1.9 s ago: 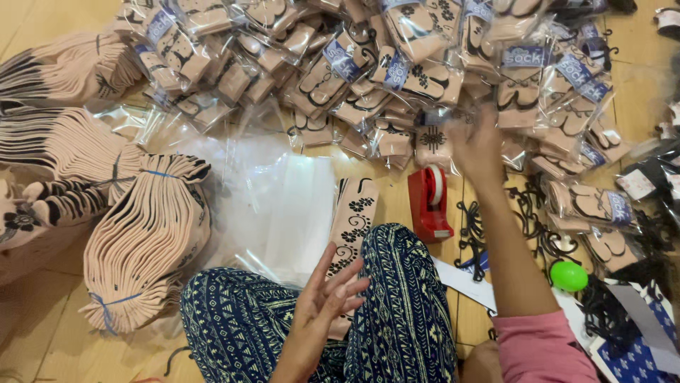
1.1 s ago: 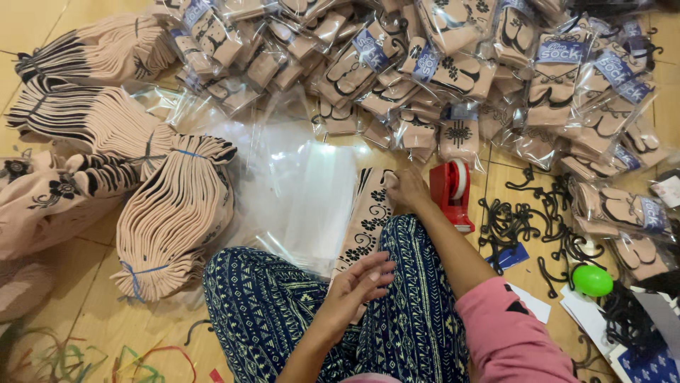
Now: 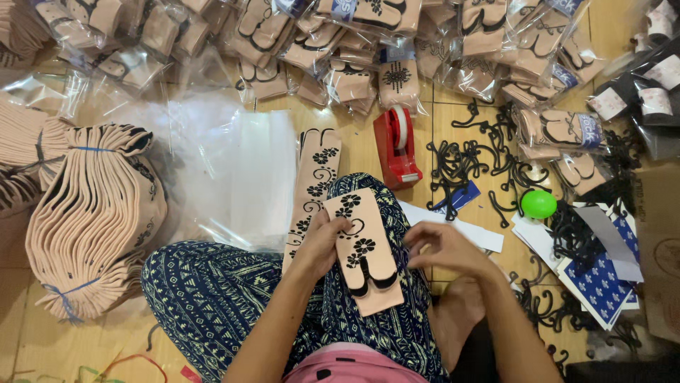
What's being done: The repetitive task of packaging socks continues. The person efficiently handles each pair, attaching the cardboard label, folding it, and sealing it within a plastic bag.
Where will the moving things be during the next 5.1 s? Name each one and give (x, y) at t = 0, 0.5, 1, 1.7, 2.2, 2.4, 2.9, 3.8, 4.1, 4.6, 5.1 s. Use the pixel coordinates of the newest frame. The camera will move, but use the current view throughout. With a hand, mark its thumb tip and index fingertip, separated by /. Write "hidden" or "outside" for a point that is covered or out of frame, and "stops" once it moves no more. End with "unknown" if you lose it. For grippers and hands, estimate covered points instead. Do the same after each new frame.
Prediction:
beige floral toe socks pair: (364, 251) (361, 257) (369, 265) (368, 276) (384, 288) (383, 287) (383, 286) (382, 287) (381, 291) (387, 294) (388, 295)
black plastic hanger hook: hidden (462, 170) (359, 211) (325, 239) hidden hidden hidden hidden hidden hidden hidden
blue and white cardboard sock label: (457, 228) (457, 228) (457, 228) (457, 228) (454, 230) (452, 230) (451, 228) (418, 177) (392, 198) (384, 257) (382, 265)
left hand: (352, 226)/(350, 215) (350, 217)/(356, 215) (374, 222)/(366, 254) (368, 283)/(352, 231) (363, 249)/(362, 240) (369, 242)/(366, 230) (368, 242)/(364, 228) (364, 247)/(355, 229) (356, 245)/(355, 233) (337, 263)/(341, 244) (376, 252)/(370, 250)
right hand: (408, 268)/(403, 242) (461, 187)/(462, 175) (386, 207)/(362, 208) (415, 211)/(417, 206) (427, 227)/(429, 217) (424, 229)/(427, 216) (425, 226)/(433, 207) (442, 196)/(451, 186) (419, 208)/(426, 200) (422, 245)/(420, 233) (402, 253)/(396, 255)

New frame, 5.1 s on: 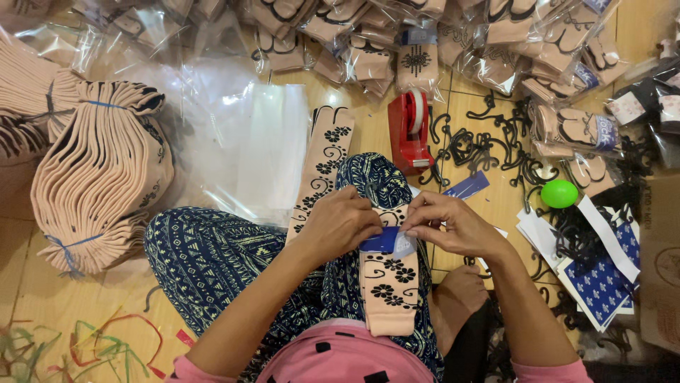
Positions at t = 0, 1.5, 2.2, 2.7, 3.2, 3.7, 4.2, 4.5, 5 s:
beige floral toe socks pair: (390, 271) (398, 265) (481, 254) (523, 273) (479, 187) (439, 156) (481, 168) (414, 208) (442, 253)
black plastic hanger hook: hidden hidden (535, 161) hidden hidden hidden hidden (435, 135) (408, 161)
blue and white cardboard sock label: (387, 242) (391, 237) (494, 218) (540, 241) (483, 165) (443, 141) (487, 160) (417, 186) (438, 239)
clear plastic bag: hidden hidden (276, 148) (276, 153) (275, 158) (277, 158) (261, 145) (346, 176) (347, 194)
red tape dispenser: (410, 131) (410, 131) (410, 131) (410, 131) (410, 131) (414, 128) (444, 148) stops
left hand: (382, 229)/(375, 227) (378, 225)/(378, 228) (261, 182)/(239, 162) (230, 163)/(236, 163) (245, 169)/(247, 172) (248, 177)/(250, 180) (254, 176)/(243, 165) (367, 199)/(353, 174) (339, 185)/(341, 201)
right hand: (408, 231)/(402, 232) (425, 230)/(441, 233) (507, 229)/(508, 203) (553, 256)/(561, 220) (480, 175)/(471, 160) (419, 159)/(433, 152) (475, 169)/(475, 159) (433, 206)/(418, 183) (453, 225)/(449, 185)

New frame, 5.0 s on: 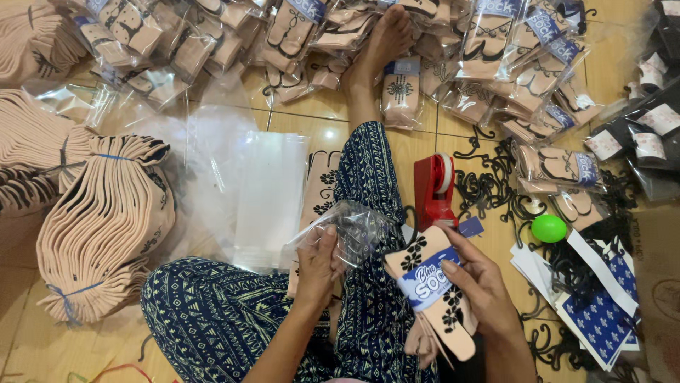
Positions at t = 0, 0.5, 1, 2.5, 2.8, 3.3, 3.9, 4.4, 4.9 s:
beige floral toe socks pair: (433, 295) (412, 290) (403, 271) (405, 307) (401, 311) (383, 260) (381, 272) (400, 316) (393, 297)
black plastic hanger hook: (397, 205) (373, 230) hidden hidden hidden (321, 215) (324, 238) (378, 266) (368, 246)
blue and white cardboard sock label: (429, 280) (408, 282) (398, 237) (399, 297) (394, 308) (369, 249) (360, 259) (398, 312) (387, 292)
clear plastic bag: (340, 236) (362, 218) (372, 198) (404, 298) (400, 304) (381, 257) (379, 270) (400, 312) (392, 292)
left hand: (333, 229)/(335, 243) (367, 248)/(386, 247) (396, 243)/(384, 211) (397, 256)/(389, 236) (395, 267)/(387, 251) (324, 216)/(325, 209) (326, 236)/(324, 227) (387, 276)/(382, 264) (361, 242)/(361, 241)
right hand: (442, 266)/(437, 226) (413, 271)/(410, 221) (398, 247)/(397, 249) (399, 240)/(400, 251) (397, 234)/(403, 262) (439, 250)/(430, 243) (423, 272)/(422, 283) (378, 271)/(382, 267) (402, 246)/(394, 241)

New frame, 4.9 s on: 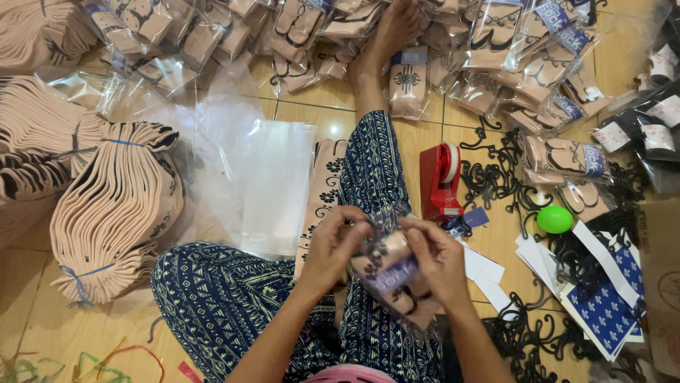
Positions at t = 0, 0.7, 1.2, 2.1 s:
beige floral toe socks pair: (398, 279) (409, 296) (392, 196) (400, 206)
blue and white cardboard sock label: (392, 274) (401, 337) (392, 168) (404, 178)
clear plastic bag: (397, 274) (407, 283) (391, 195) (399, 207)
left hand: (367, 224)/(367, 224) (410, 249)/(402, 229) (378, 237)/(380, 243) (383, 240)/(382, 252)
right hand: (408, 230)/(400, 225) (455, 231)/(440, 231) (421, 237)/(415, 245) (430, 196)/(433, 199)

